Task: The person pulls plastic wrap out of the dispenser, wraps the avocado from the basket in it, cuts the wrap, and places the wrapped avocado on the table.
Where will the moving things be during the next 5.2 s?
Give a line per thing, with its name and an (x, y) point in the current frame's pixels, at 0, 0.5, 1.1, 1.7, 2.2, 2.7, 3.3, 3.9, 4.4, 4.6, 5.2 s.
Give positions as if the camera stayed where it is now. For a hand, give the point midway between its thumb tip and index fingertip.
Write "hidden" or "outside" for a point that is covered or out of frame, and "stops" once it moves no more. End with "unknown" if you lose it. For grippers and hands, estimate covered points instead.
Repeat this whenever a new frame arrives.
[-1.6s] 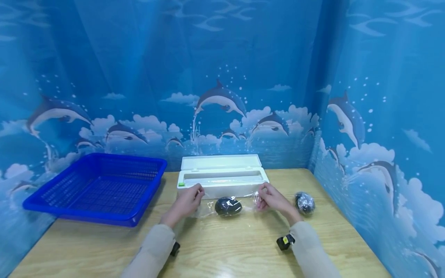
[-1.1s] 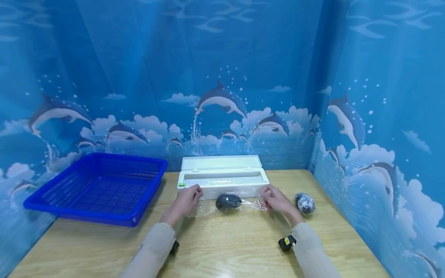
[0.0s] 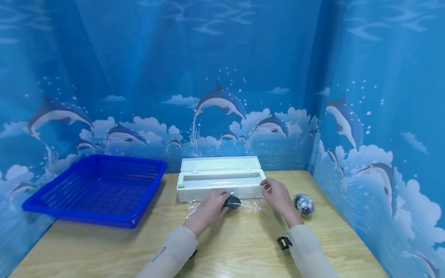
sheet of clear plastic wrap: (238, 205) (230, 207) (229, 209) (229, 208) (228, 208) (227, 208) (227, 209) (227, 209) (224, 209) (220, 210) (219, 209)
left hand: (229, 202) (229, 205) (228, 202) (229, 207) (226, 207) (225, 205) (226, 203) (228, 201) (221, 195) (212, 190) (187, 183)
right hand: (259, 191) (235, 205) (232, 206) (229, 206) (228, 206) (227, 203) (228, 203) (228, 204) (230, 202) stops

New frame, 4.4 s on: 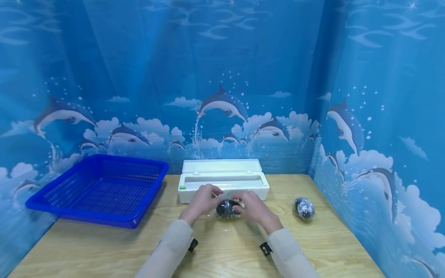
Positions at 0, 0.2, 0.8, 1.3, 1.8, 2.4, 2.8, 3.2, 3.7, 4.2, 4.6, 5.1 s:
sheet of clear plastic wrap: (225, 211) (221, 211) (220, 211) (221, 210) (217, 208) (212, 208) stops
left hand: (222, 196) (213, 191) (189, 185) stops
right hand: (231, 204) (233, 203) (233, 202) (233, 202) (228, 203) (205, 193) (185, 190) (183, 191) (187, 192) (188, 192) (189, 193) (192, 192)

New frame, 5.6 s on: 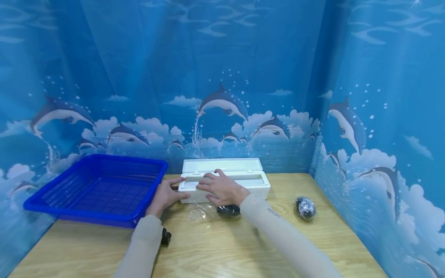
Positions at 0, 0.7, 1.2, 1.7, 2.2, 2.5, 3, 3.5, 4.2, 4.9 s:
right hand: (199, 192) (211, 192) (219, 191) (223, 191) (226, 191) (230, 192) (237, 191) (239, 192) (242, 190) (246, 189)

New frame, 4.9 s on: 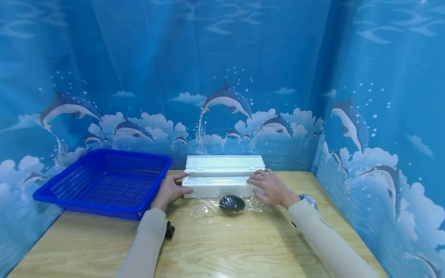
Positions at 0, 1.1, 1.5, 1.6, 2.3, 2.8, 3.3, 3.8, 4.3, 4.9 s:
left hand: (189, 182) (190, 182) (190, 182) (190, 182) (189, 182) (190, 182) (194, 176) (215, 191) (230, 208) (230, 201)
right hand: (249, 186) (255, 186) (263, 186) (263, 186) (268, 185) (268, 185) (260, 188) (241, 204) (235, 205) (233, 202)

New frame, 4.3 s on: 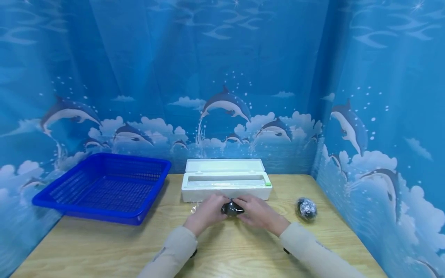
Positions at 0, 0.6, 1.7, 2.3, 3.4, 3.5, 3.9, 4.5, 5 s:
dark avocado: (232, 208) (232, 206) (233, 215) (231, 219) (229, 220) (229, 218) (230, 218) (229, 213) (229, 211)
sheet of clear plastic wrap: (230, 209) (232, 208) (233, 216) (231, 220) (229, 219) (229, 218) (230, 216) (233, 214) (232, 212)
left hand: (229, 211) (229, 204) (229, 221) (227, 222) (228, 212) (228, 211) (229, 212) (228, 205) (227, 210)
right hand: (234, 209) (232, 206) (233, 217) (230, 223) (230, 214) (230, 213) (230, 211) (232, 211) (233, 209)

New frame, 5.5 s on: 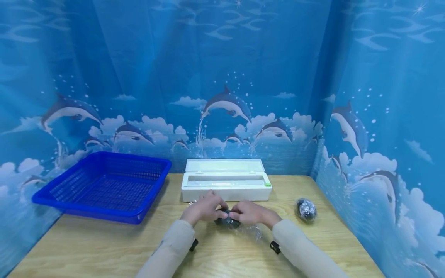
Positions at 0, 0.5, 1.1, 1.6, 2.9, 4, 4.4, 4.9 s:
dark avocado: (228, 220) (222, 228) stops
sheet of clear plastic wrap: (235, 224) (230, 240) (222, 242) (222, 240) (222, 228) (219, 222) stops
left hand: (228, 215) (224, 223) (217, 230) (214, 230) (217, 235) (219, 220) stops
right hand: (230, 219) (226, 230) (227, 232) (229, 236) (220, 232) (222, 223) stops

